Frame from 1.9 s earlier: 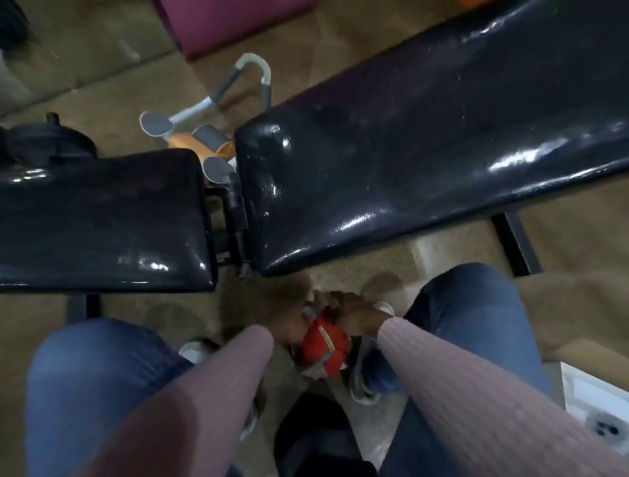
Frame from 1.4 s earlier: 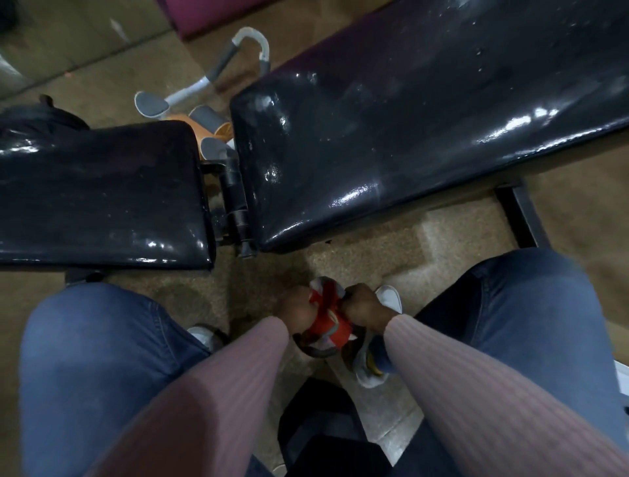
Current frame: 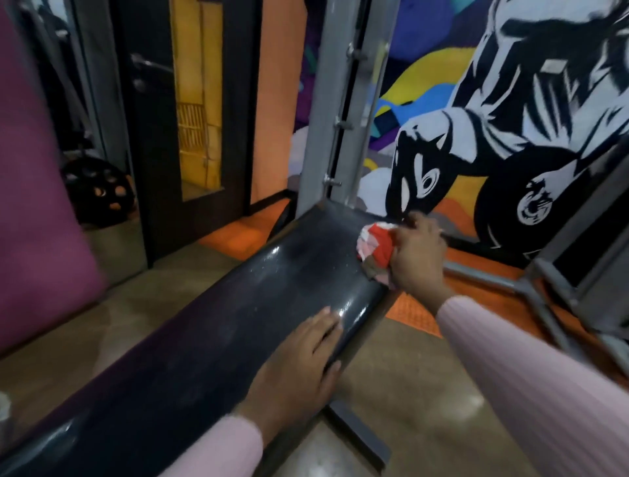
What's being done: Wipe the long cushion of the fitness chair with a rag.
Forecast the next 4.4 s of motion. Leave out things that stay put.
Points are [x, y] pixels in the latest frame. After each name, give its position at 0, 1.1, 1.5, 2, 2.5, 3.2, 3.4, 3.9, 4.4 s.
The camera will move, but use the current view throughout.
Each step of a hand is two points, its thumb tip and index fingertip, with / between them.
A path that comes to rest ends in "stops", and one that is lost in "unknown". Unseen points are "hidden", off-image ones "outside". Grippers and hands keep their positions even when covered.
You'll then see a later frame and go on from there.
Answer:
red and white rag: [376, 249] [382, 243] [400, 241] [370, 245] [366, 244] [382, 247] [382, 228] [379, 228] [363, 226]
left hand: [337, 366]/[341, 329] [325, 365]/[340, 334] stops
right hand: [389, 242]/[391, 229] [368, 256]/[366, 233] [357, 258]/[360, 233] [346, 260]/[347, 236] [341, 253]/[343, 230] [371, 254]/[368, 232] [357, 232]/[361, 216] [358, 225]/[362, 212] [348, 223]/[351, 212]

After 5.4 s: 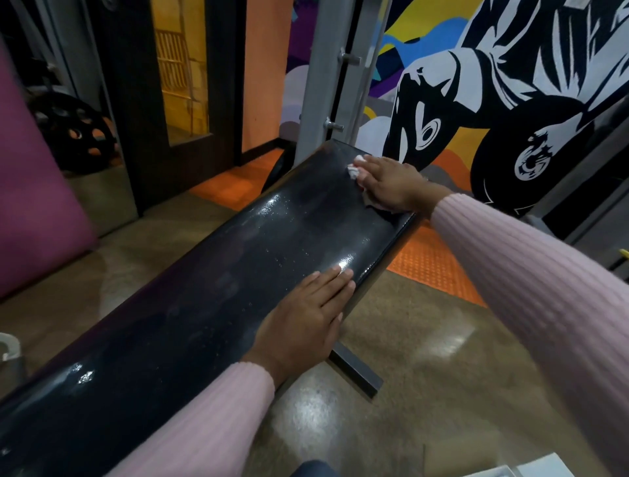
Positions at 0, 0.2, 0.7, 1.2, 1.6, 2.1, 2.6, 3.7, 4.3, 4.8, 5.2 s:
red and white rag: [364, 175] [342, 157] [329, 157] [332, 158] [329, 168] [333, 165] [317, 182] [315, 193] [332, 189] [326, 202] [312, 205]
right hand: [356, 172]/[355, 157] [330, 160]/[334, 147] [323, 156]/[326, 146] [319, 155]/[323, 149] [315, 168]/[318, 152] [318, 165]/[322, 150] [301, 183]/[297, 166] [297, 189]/[289, 176] [312, 193]/[309, 172] [308, 203]/[300, 183] [295, 219]/[288, 196]

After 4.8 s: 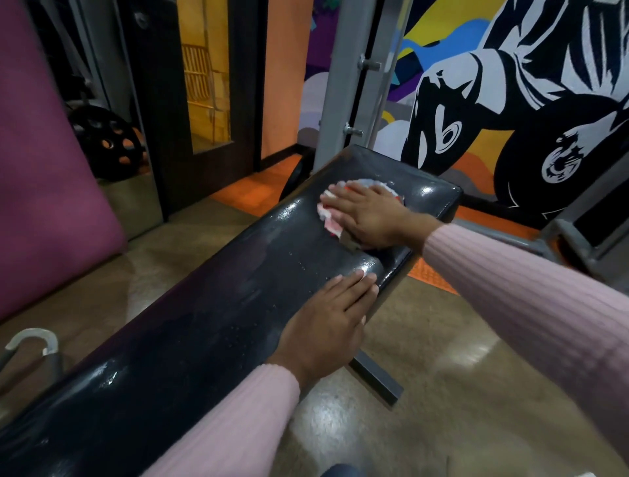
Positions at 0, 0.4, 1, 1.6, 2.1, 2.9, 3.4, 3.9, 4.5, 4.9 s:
red and white rag: [349, 208] [336, 210] [341, 228] [376, 230] [381, 234] [370, 233] [374, 228] [378, 227] [364, 240] [385, 233]
left hand: [358, 314]/[370, 286] [359, 316]/[371, 288] [361, 315]/[373, 287] [361, 314]/[371, 287] [361, 317]/[370, 291] [343, 338]/[350, 308] [315, 365]/[331, 331] [318, 371]/[324, 332] [318, 371]/[319, 333] [316, 369]/[318, 333]
right hand: [332, 208]/[323, 189] [319, 224]/[312, 202] [337, 245]/[323, 217] [383, 238]/[365, 216] [386, 246]/[368, 223] [356, 248]/[348, 219] [359, 244]/[347, 220] [367, 238]/[358, 214] [352, 255]/[342, 226] [376, 243]/[368, 218]

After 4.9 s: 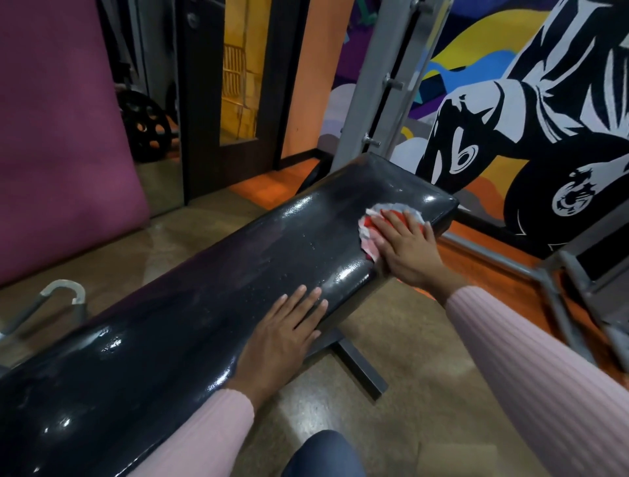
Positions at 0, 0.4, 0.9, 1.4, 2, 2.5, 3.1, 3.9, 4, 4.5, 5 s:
red and white rag: [386, 227] [391, 237] [360, 244] [347, 241] [337, 227] [326, 230] [328, 213] [285, 231] [307, 217] [296, 223] [280, 232]
right hand: [378, 235]/[374, 213] [388, 249]/[378, 225] [361, 246]/[350, 226] [347, 251]/[333, 232] [332, 241]/[322, 220] [320, 240]/[310, 218] [310, 224]/[307, 202] [276, 246]/[266, 220] [293, 231]/[287, 207] [283, 228]/[275, 207] [266, 244]/[254, 223]

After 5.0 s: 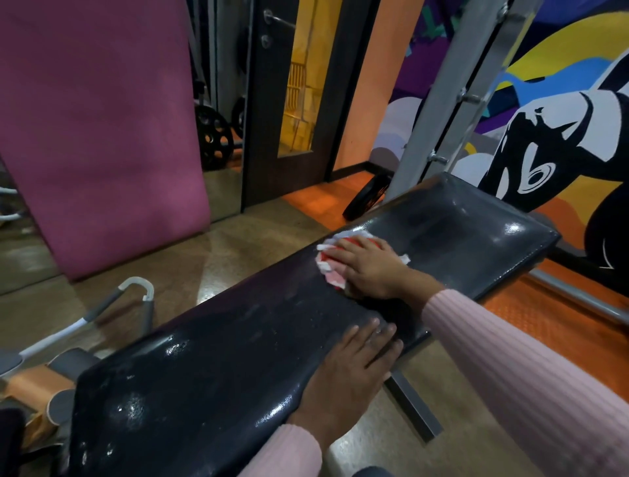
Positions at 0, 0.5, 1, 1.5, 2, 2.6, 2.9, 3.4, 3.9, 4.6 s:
red and white rag: [349, 256] [343, 267] [341, 269] [335, 272] [349, 288] [387, 316] [399, 314] [415, 300] [396, 304] [368, 308]
left hand: [384, 372]/[395, 342] [383, 367]/[394, 339] [385, 369]/[396, 340] [384, 370]/[395, 340] [380, 374]/[394, 343] [406, 363]/[399, 329] [426, 333]/[417, 297] [447, 319]/[440, 288] [426, 312]/[416, 280] [399, 318]/[384, 282]
right hand: [334, 267]/[322, 244] [338, 279]/[323, 256] [328, 281]/[316, 256] [330, 282]/[316, 260] [337, 298]/[322, 275] [425, 295]/[401, 277] [458, 238]/[446, 217] [446, 241]/[440, 214] [436, 259]/[420, 236] [451, 274]/[439, 250]

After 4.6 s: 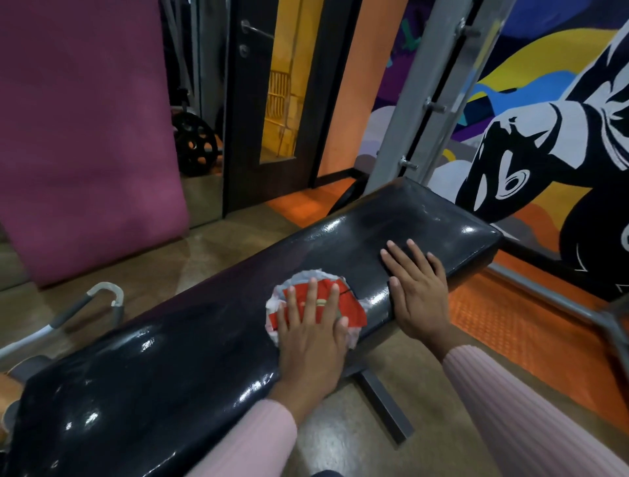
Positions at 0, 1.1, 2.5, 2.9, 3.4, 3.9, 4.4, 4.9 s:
red and white rag: [314, 306] [328, 320] [305, 299] [319, 306] [311, 304] [296, 322] [294, 326] [290, 330]
left hand: [342, 315]/[332, 281] [361, 337]/[354, 304] [327, 306]/[320, 275] [338, 316]/[334, 281] [337, 311]/[335, 279] [323, 331]/[321, 299] [323, 339]/[320, 305] [317, 335]/[314, 300]
right hand: [395, 273]/[387, 251] [396, 274]/[390, 248] [358, 270]/[349, 242] [359, 272]/[349, 247] [357, 271]/[348, 246] [354, 271]/[350, 243] [360, 260]/[359, 244] [331, 278]/[330, 261]

